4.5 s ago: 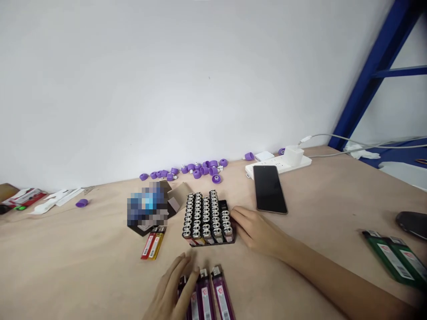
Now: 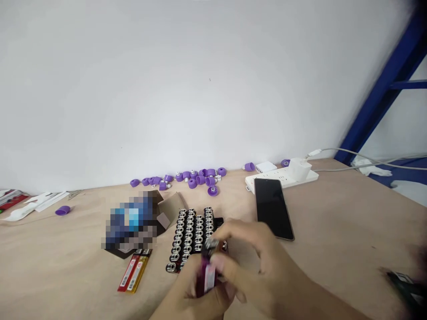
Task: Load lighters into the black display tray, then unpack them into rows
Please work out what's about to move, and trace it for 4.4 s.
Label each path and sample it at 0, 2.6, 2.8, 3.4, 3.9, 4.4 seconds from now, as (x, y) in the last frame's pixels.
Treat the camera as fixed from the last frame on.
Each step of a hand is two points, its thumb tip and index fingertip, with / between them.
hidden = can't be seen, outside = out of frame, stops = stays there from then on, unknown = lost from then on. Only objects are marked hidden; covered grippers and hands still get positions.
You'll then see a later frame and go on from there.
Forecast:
pair of purple lighters: (201, 276) (252, 256) (242, 224) (222, 225) (222, 225) (223, 232)
right hand: (218, 255)/(220, 263) (252, 257)/(255, 271) (241, 221)/(248, 233) (225, 224)/(228, 231) (226, 224)/(227, 233) (232, 233)/(223, 235)

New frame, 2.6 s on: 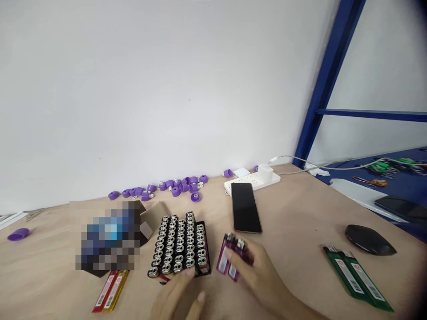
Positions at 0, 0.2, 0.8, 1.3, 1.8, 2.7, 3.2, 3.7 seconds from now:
pair of purple lighters: (232, 256) (223, 226) (207, 225) (206, 225) (206, 232) (204, 219) (204, 222) (202, 225)
right hand: (225, 248)/(229, 261) (217, 219)/(223, 230) (204, 225)/(206, 231) (205, 225)/(206, 233) (210, 233)/(203, 236) (201, 216)/(203, 226) (205, 229)/(194, 219) (207, 237)/(192, 223)

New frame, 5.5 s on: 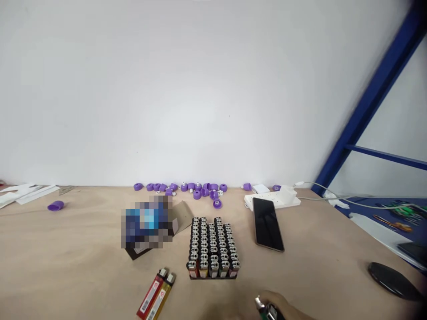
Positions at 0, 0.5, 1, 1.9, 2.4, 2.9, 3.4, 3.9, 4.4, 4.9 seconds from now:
green lighter: hidden hidden (234, 199) (227, 219) (227, 221) (227, 222) (227, 221) (228, 219) (230, 217) hidden
green lighter: hidden hidden hidden hidden hidden hidden hidden (235, 213) (232, 202) (229, 216)
green lighter: hidden hidden (233, 277) (239, 273) (238, 275) (238, 275) (239, 277) (221, 227) (223, 237) (239, 277)

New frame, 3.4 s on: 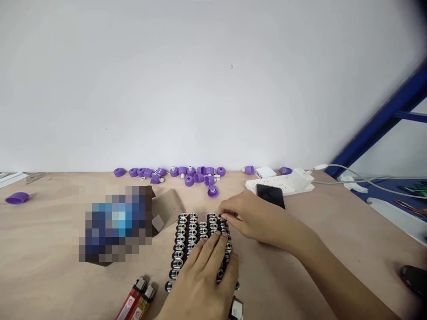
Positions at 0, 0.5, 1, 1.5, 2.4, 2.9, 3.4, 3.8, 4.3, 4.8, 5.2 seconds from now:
green lighter: hidden (234, 227) (230, 207) (224, 219) stops
green lighter: (236, 309) (210, 248) (214, 262) (236, 307) (236, 308) (236, 310) (237, 309) (237, 307) hidden hidden hidden
left hand: (234, 279)/(236, 252) (229, 237)/(231, 215) (198, 250)/(218, 214) (234, 280)/(238, 253) (233, 278)/(237, 255) (235, 280)/(239, 255) (237, 280)/(238, 254) (234, 276)/(237, 254) (238, 280)/(239, 256) (240, 278)/(239, 256) (235, 274)/(238, 256)
right hand: (227, 214)/(229, 226) (251, 207)/(243, 213) (231, 191)/(236, 197) (231, 215)/(224, 221) (230, 216)/(231, 232) (226, 217)/(228, 231) (230, 217)/(221, 225) (224, 212)/(235, 226) (225, 213)/(236, 230) (227, 218)/(226, 230) (227, 218)/(234, 231)

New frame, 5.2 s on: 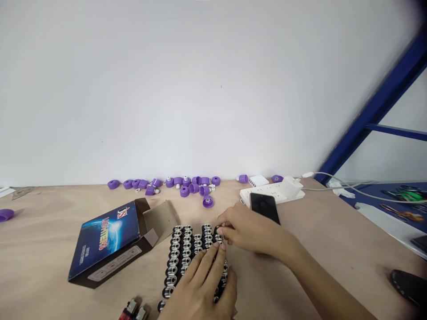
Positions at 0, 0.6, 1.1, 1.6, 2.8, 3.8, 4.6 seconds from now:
red lighter: (128, 311) (128, 311) (128, 311) (128, 311) hidden hidden (173, 203)
yellow lighter: (141, 314) (141, 314) (141, 314) (141, 314) hidden hidden (191, 224)
green lighter: hidden hidden (207, 247) (218, 224) (216, 228) hidden hidden
left hand: (230, 288)/(233, 268) (225, 285)/(234, 266) (224, 282)/(221, 262) (241, 311)/(226, 245) unknown
right hand: (222, 228)/(228, 242) (228, 214)/(219, 214) (216, 218)/(217, 226) (222, 215)/(221, 219) (223, 216)/(211, 217) unknown

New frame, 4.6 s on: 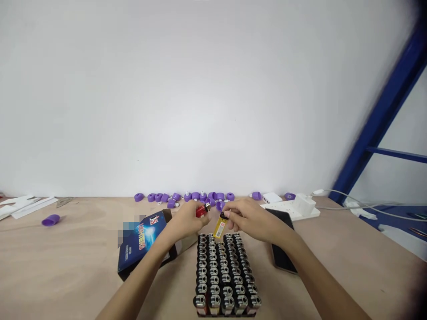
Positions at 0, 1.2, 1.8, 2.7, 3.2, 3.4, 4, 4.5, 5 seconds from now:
red lighter: (202, 210) (206, 221) (211, 216) (217, 207) (222, 227) (220, 232) (220, 236) stops
yellow lighter: (220, 227) (219, 238) (220, 242) (220, 242) (220, 242) hidden hidden hidden hidden
left hand: (214, 216)/(203, 221) (214, 229)/(204, 233) (219, 219)/(208, 226) (217, 212)/(221, 217) (212, 236)/(217, 227) (209, 236)/(216, 228) (206, 236)/(216, 229) (204, 236)/(216, 231) (203, 235)/(215, 235)
right hand: (225, 210)/(226, 224) (222, 236)/(223, 247) (218, 213)/(212, 215) (226, 201)/(226, 202) (228, 219)/(226, 222) (225, 226)/(224, 231) (223, 234)/(221, 238) (229, 231)/(218, 238) (227, 235)/(216, 240)

